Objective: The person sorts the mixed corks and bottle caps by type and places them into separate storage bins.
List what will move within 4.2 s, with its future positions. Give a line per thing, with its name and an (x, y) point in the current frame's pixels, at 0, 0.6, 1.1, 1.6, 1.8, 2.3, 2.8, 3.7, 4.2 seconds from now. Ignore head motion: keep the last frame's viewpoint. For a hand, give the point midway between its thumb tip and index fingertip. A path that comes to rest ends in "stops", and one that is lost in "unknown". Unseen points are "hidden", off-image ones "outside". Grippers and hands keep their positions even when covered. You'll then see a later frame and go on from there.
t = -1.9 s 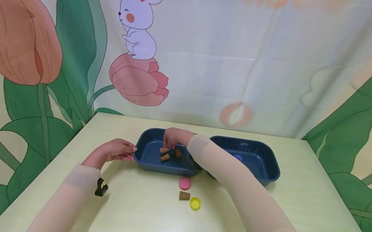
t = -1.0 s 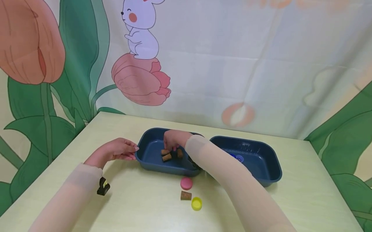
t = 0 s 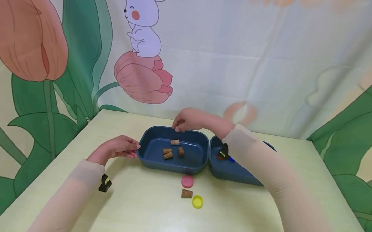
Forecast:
right hand: (172, 128) (200, 144) (216, 165) (210, 181) (205, 185) (195, 188) (195, 191) stops

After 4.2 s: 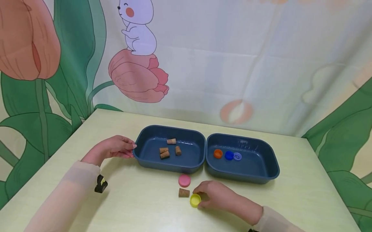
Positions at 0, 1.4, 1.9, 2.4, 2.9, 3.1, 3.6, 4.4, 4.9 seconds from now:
yellow bottle cap: (195, 200) (243, 188) (252, 182) (259, 172) (261, 159) (262, 155) (262, 141) (257, 144) (251, 145)
right hand: (191, 191) (232, 183) (242, 178) (247, 169) (249, 157) (249, 151) (250, 139) (246, 140) (241, 142)

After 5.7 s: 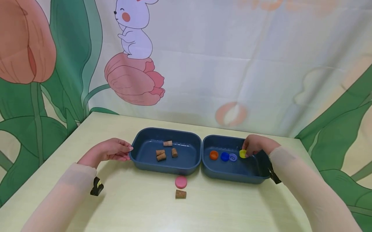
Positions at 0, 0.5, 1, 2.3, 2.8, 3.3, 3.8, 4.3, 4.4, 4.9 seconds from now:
right hand: (234, 150) (233, 152) (233, 153) (233, 154) (237, 146) (236, 142) (229, 147) (214, 159) (211, 161) (194, 176)

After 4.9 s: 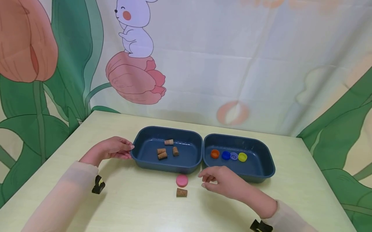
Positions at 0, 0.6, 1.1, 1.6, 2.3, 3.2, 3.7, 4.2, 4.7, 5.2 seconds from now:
brown cork: (181, 193) (181, 193) (181, 193) (181, 192) (181, 192) (182, 192) (184, 189) (188, 185) (189, 181) (191, 177)
right hand: (195, 174) (183, 183) (181, 183) (181, 184) (182, 185) (182, 184) (183, 182) (187, 178) (187, 176) (190, 173)

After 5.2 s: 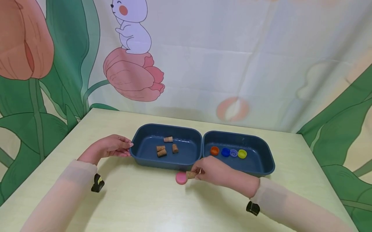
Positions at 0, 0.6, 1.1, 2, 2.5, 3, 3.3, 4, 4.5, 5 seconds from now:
brown cork: (191, 175) (193, 167) (193, 156) (188, 139) (186, 129) (182, 121) (180, 120) (173, 119) (169, 123) (166, 127)
right hand: (189, 170) (192, 162) (192, 153) (187, 138) (184, 128) (182, 122) (179, 120) (173, 119) (168, 122) (165, 125)

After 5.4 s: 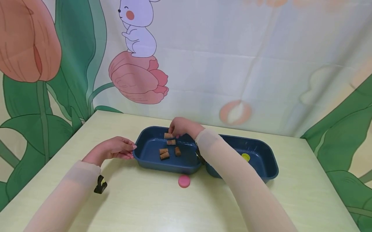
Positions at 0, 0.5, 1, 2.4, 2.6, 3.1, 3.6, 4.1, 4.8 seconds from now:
brown cork: (169, 136) (170, 140) (171, 143) (172, 146) stops
right hand: (168, 133) (170, 137) (171, 139) (171, 141) (171, 141) (170, 142) (171, 142) (171, 140) (171, 138)

